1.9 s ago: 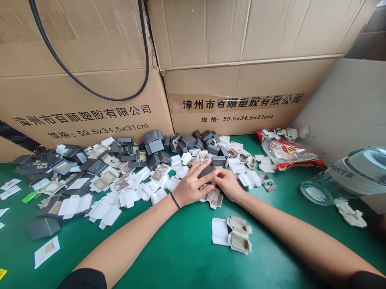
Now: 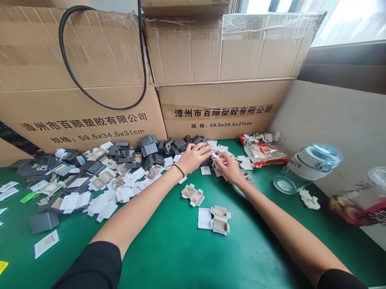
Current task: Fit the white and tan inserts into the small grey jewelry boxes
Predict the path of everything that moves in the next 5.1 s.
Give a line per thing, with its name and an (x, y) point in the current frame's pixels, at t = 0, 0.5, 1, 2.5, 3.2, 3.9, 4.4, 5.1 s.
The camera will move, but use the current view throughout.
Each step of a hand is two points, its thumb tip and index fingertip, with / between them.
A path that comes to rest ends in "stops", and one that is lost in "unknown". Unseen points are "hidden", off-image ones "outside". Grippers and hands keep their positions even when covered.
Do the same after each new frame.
grey jewelry box with yellow lining: hidden hidden (179, 143) (182, 165) (180, 170) (176, 166) (175, 165) (171, 162)
left hand: (205, 157)/(215, 154) (182, 151)/(182, 142) (179, 149)/(174, 139) (178, 163)/(186, 164) (177, 166)/(188, 167) (174, 164)/(184, 164) (172, 164)/(181, 163) (169, 159)/(180, 157)
right hand: (215, 159)/(216, 159) (206, 177)/(205, 176) (201, 183)/(195, 181) (200, 184)/(197, 182) (196, 198)/(188, 184) (190, 202)/(187, 193) (200, 183)/(192, 179) (172, 193)/(173, 193)

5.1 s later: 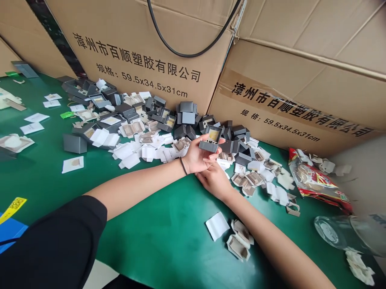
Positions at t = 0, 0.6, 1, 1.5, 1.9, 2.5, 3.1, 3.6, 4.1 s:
grey jewelry box with yellow lining: (210, 140) (211, 149) (219, 159) (219, 163) (218, 164) (219, 162) (215, 152) (220, 165) (220, 165)
left hand: (208, 135)/(225, 139) (208, 143)/(219, 149) (221, 155)/(228, 159) (222, 158)/(225, 166) (222, 159)/(223, 166) (222, 157)/(223, 163) (219, 150)/(220, 153) (228, 158)/(224, 159) (226, 159)/(225, 158)
right hand: (195, 172)/(195, 173) (227, 160)/(225, 155) (236, 158)/(247, 147) (229, 159)/(233, 148) (230, 161)/(226, 156) (229, 161)/(228, 158) (235, 155)/(235, 158) (222, 168)/(218, 171) (220, 170)/(215, 173)

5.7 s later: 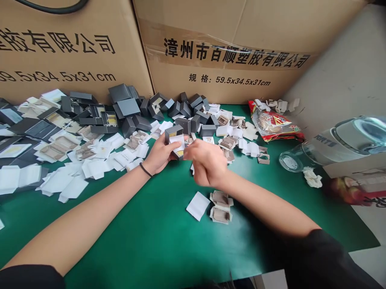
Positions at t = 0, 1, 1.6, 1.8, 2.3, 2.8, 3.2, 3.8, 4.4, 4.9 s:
grey jewelry box with yellow lining: (176, 141) (171, 141) (171, 139) (171, 139) (172, 138) (172, 134) (172, 135) (162, 135) stops
small white insert card: (177, 140) (175, 142) (173, 140) (173, 141) (174, 139) (174, 133) (174, 135) (163, 135) stops
left hand: (184, 142)/(182, 134) (173, 136)/(175, 137) (174, 137)/(174, 135) (173, 137)/(174, 134) (175, 138)/(176, 135) (176, 137)/(177, 130) (176, 136)/(176, 132) (160, 132)/(161, 127) stops
right hand: (187, 158)/(176, 156) (176, 161)/(174, 155) (177, 158)/(173, 154) (176, 159)/(172, 153) (176, 159)/(173, 153) (180, 151)/(175, 147) (178, 153)/(175, 151) (182, 149)/(178, 142) (185, 144)/(183, 138) (187, 141)/(181, 135)

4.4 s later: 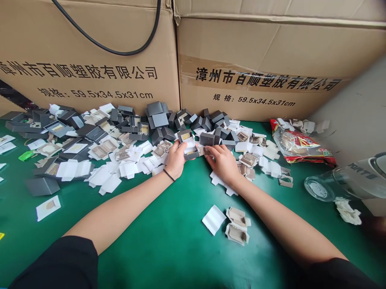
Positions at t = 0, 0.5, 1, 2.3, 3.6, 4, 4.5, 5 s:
grey jewelry box with yellow lining: (189, 144) (187, 145) (174, 141) (186, 146) (188, 146) (189, 147) (188, 145) (184, 143)
left hand: (188, 143)/(189, 139) (187, 143)/(189, 138) (171, 135)/(181, 132) (185, 143)/(187, 141) (188, 145)/(191, 142) (189, 145)/(192, 142) (189, 144)/(193, 140) (183, 141)/(190, 140)
right hand: (206, 156)/(204, 150) (208, 153)/(203, 147) (173, 221)/(164, 202) (262, 174)/(263, 167) (240, 161)/(239, 154) (245, 145)/(251, 134) (226, 160)/(227, 150) (226, 166)/(215, 160)

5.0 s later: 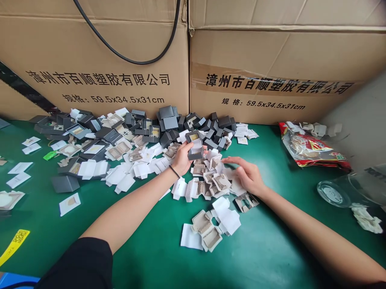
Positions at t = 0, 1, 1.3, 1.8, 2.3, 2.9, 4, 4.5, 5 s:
grey jewelry box with yellow lining: (195, 145) (189, 139) (191, 140) (195, 146) (207, 156) (206, 151) (204, 153) (204, 154) (212, 152)
small grey jewelry box: hidden (220, 109) (202, 125) stops
small white insert card: hidden hidden hidden hidden hidden (230, 172) (222, 150) (222, 149) (227, 144)
left hand: (194, 143)/(201, 142) (190, 140)/(194, 138) (192, 141)/(195, 137) (194, 142)/(198, 138) (205, 150)/(207, 148) (207, 149)/(208, 144) (208, 148)/(208, 146) (210, 148)/(209, 147) (206, 148)/(213, 143)
right hand: (237, 168)/(225, 162) (229, 113)/(232, 105) (241, 125)/(240, 120) (235, 156)/(233, 148) (236, 160)/(231, 156) (230, 171)/(230, 170) (223, 148)/(226, 153) (225, 149)/(224, 150) (231, 146)/(231, 144)

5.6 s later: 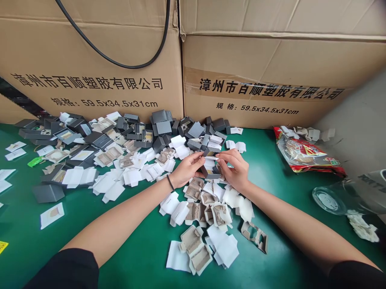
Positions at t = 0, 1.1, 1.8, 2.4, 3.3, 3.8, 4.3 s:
grey jewelry box with yellow lining: (210, 165) (212, 169) (195, 156) (201, 176) (202, 187) (205, 189) (203, 181)
small white insert card: (212, 158) (212, 164) (193, 152) (203, 177) (203, 187) (206, 189) (204, 181)
white and tan folding insert: hidden hidden (212, 177) (221, 169) (224, 167) (222, 168) (217, 158)
left hand: (206, 158)/(207, 152) (212, 167)/(212, 159) (196, 150)/(197, 150) (206, 164)/(212, 165) (211, 176)/(222, 167) (213, 179)/(220, 175) (209, 169)/(212, 168)
right hand: (220, 160)/(216, 160) (219, 160)/(217, 151) (211, 170)/(208, 166) (223, 156)/(220, 164) (233, 152)/(229, 154) (229, 157)/(227, 151) (220, 160)/(217, 151)

